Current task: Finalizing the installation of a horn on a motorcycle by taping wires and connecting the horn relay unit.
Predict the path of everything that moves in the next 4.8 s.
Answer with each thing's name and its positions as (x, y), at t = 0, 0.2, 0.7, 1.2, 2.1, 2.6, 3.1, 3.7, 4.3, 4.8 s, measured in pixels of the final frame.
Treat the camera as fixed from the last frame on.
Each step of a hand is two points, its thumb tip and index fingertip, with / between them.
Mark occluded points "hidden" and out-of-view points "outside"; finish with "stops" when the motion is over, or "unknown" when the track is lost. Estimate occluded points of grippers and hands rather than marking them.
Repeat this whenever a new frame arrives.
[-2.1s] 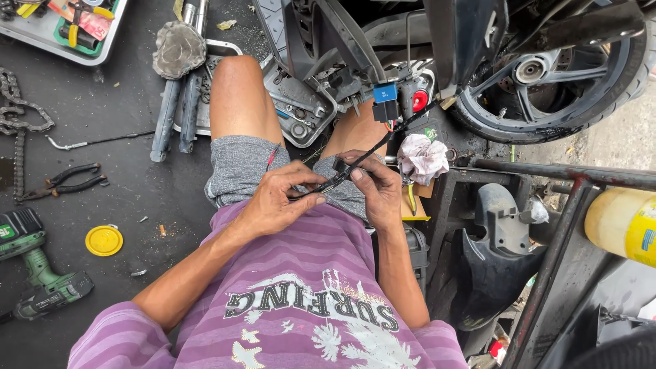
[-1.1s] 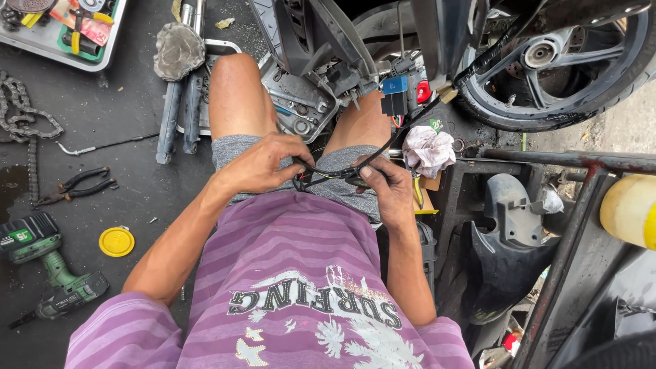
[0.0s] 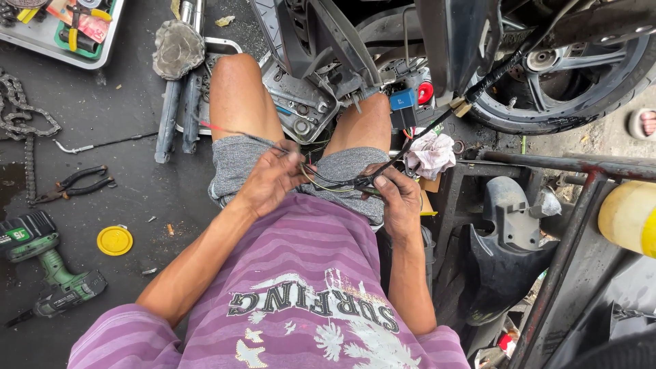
black electrical tape roll with green core: (366, 183) (365, 182) (351, 180) (344, 178) (342, 168) (315, 169) (349, 182) (333, 211) (322, 176) (356, 222)
black wiring harness with blue horn relay: (393, 161) (388, 159) (377, 158) (372, 157) (376, 155) (368, 153) (375, 164) (369, 161) (366, 154) (382, 166)
left hand: (297, 154)/(297, 149) (318, 189)/(309, 139) (311, 159)/(294, 146) (328, 181)/(325, 177) (330, 187)/(334, 189) (333, 187)/(332, 198) (330, 199)/(332, 193) (323, 199)/(324, 203) (327, 198)/(326, 199) (333, 204)/(336, 204)
right hand: (376, 180)/(366, 175) (376, 175)/(366, 170) (358, 176)/(350, 169) (354, 173)/(344, 170) (353, 181)/(355, 181) (344, 172)/(336, 157) (349, 193)/(361, 187) (374, 202)/(341, 150) (337, 188)/(337, 177) (346, 211)/(350, 156)

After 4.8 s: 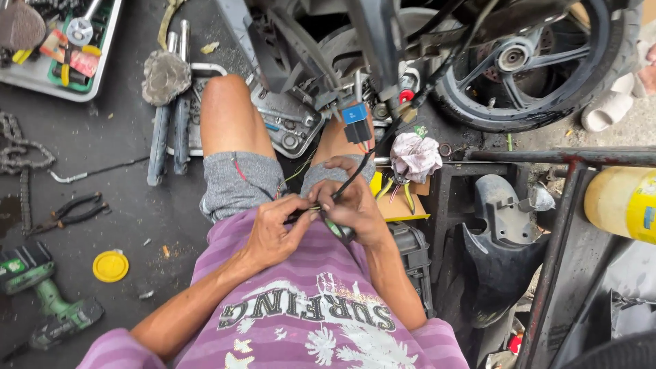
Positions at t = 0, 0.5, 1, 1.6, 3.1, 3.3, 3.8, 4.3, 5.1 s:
black electrical tape roll with green core: (337, 227) (298, 186) (330, 228) (298, 178) (327, 224) (328, 183) (325, 188) (358, 241) (339, 211)
black wiring harness with blue horn relay: (358, 170) (342, 167) (353, 177) (341, 160) (342, 168) (345, 166) (345, 162) (367, 182) (366, 159)
left hand: (314, 211)/(316, 210) (308, 209)/(307, 207) (312, 212)/(312, 210) (304, 201)/(308, 198) (336, 234)/(344, 206) (325, 211)/(328, 206) (324, 217)/(334, 160) (365, 225)/(365, 198) (351, 195)/(361, 195)
right hand: (326, 216)/(328, 164) (319, 196)/(317, 186) (329, 214)/(326, 160) (319, 191)/(312, 177) (348, 183)/(348, 176) (348, 185)/(344, 168) (347, 186)/(342, 168) (378, 226)/(368, 219) (380, 193)/(382, 172)

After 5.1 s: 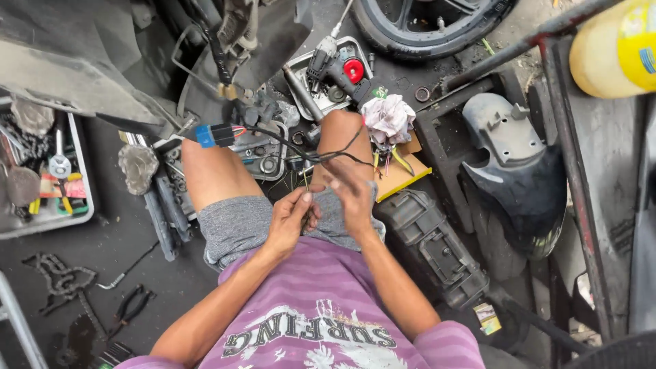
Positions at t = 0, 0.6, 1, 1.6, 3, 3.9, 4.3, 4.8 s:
black electrical tape roll with green core: (305, 215) (321, 172) (317, 170) (253, 172) (194, 183) (150, 220) (250, 213) (198, 208)
black wiring harness with blue horn relay: (305, 156) (312, 146) (295, 136) (266, 132) (218, 161) (198, 182) (233, 175) (209, 161)
left hand: (308, 195)/(322, 189) (299, 169)/(311, 139) (327, 147)/(324, 152) (267, 164)/(257, 151) (197, 213)/(212, 186) (197, 231)/(208, 228) (209, 216)/(223, 218) (206, 234)/(179, 197)
right hand: (330, 182)/(328, 159) (342, 183)/(316, 155) (330, 174)/(326, 166) (281, 171)/(281, 162) (268, 197)/(279, 178) (162, 221)/(126, 201) (264, 211)/(252, 189) (214, 210)/(211, 168)

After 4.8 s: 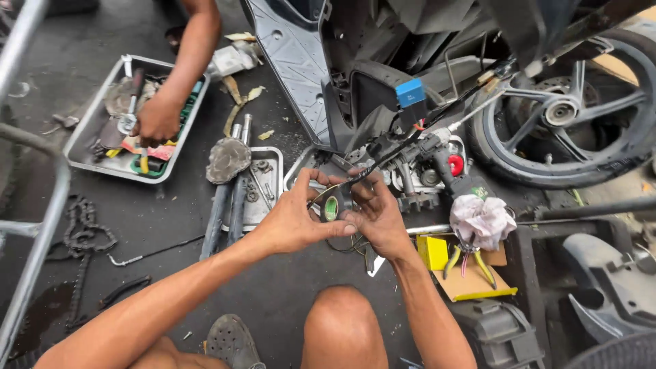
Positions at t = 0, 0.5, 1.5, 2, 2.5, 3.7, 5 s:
black electrical tape roll with green core: (334, 206) (338, 189) (362, 204) (340, 192) (351, 201) (393, 229) (388, 209)
black wiring harness with blue horn relay: (377, 164) (396, 182) (407, 159) (393, 148) (408, 157) (438, 181) (432, 178)
left hand: (354, 231)/(325, 186) (322, 209)/(349, 177) (365, 231)/(348, 198) (364, 204)/(357, 174) (386, 238)/(364, 179) (397, 267)/(417, 237) (365, 218)/(351, 206)
right hand: (344, 217)/(353, 177) (364, 213)/(356, 204) (382, 208)/(377, 213) (367, 206)/(395, 180) (364, 227)/(384, 207) (410, 236)/(410, 233) (395, 243)/(395, 241)

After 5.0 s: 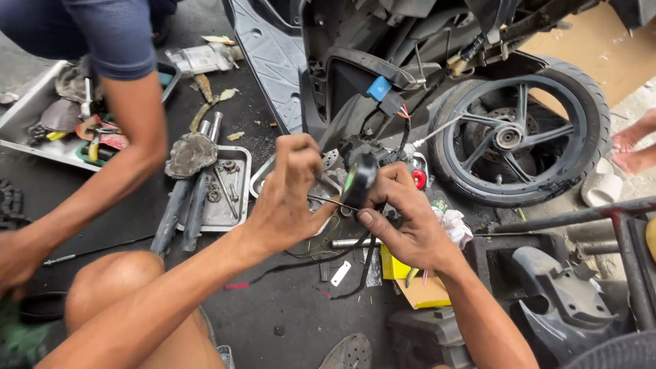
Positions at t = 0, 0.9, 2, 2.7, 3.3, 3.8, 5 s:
black electrical tape roll with green core: (358, 181) (350, 175) (342, 171) (357, 192) (365, 179) (348, 209) (345, 209)
black wiring harness with blue horn relay: (401, 149) (395, 146) (404, 153) (407, 157) (399, 166) (404, 164) (409, 162)
left hand: (333, 193)/(322, 173) (344, 185)/(328, 142) (367, 202)/(353, 161) (347, 225)/(374, 156) (349, 221)/(353, 178) (344, 232)/(368, 185) (324, 221)/(349, 225)
right hand: (363, 212)/(363, 213) (353, 217)/(345, 204) (359, 205)/(362, 211) (370, 207)/(369, 208) (385, 210)/(373, 212) (372, 201)/(360, 199) (368, 200)/(358, 202)

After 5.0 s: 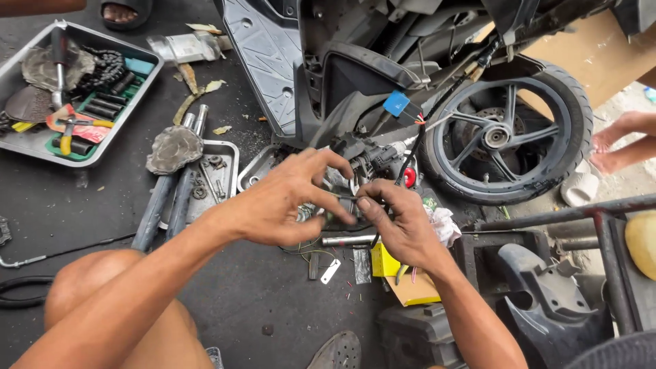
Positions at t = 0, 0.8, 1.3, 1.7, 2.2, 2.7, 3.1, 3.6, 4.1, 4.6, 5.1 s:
black electrical tape roll with green core: (340, 210) (336, 173) (360, 216) (339, 175) (338, 178) (357, 216) (344, 169) (344, 184) (354, 217) (339, 180) (352, 177)
left hand: (319, 222)/(345, 226) (354, 188)/(345, 150) (338, 192)/(358, 182) (334, 208)/(338, 145) (359, 212)/(348, 142) (330, 195)/(365, 187) (337, 206)/(332, 132) (359, 222)/(360, 151) (335, 199)/(366, 192) (332, 219)/(346, 154) (352, 227)/(372, 206)
right hand: (364, 200)/(354, 202) (364, 200)/(355, 200) (355, 205)/(349, 211) (340, 217)/(345, 211) (373, 187)/(365, 186) (368, 194)/(355, 193) (342, 215)/(345, 208) (375, 185)/(364, 192) (372, 188)/(358, 193) (344, 209)/(344, 211) (377, 188)/(367, 197)

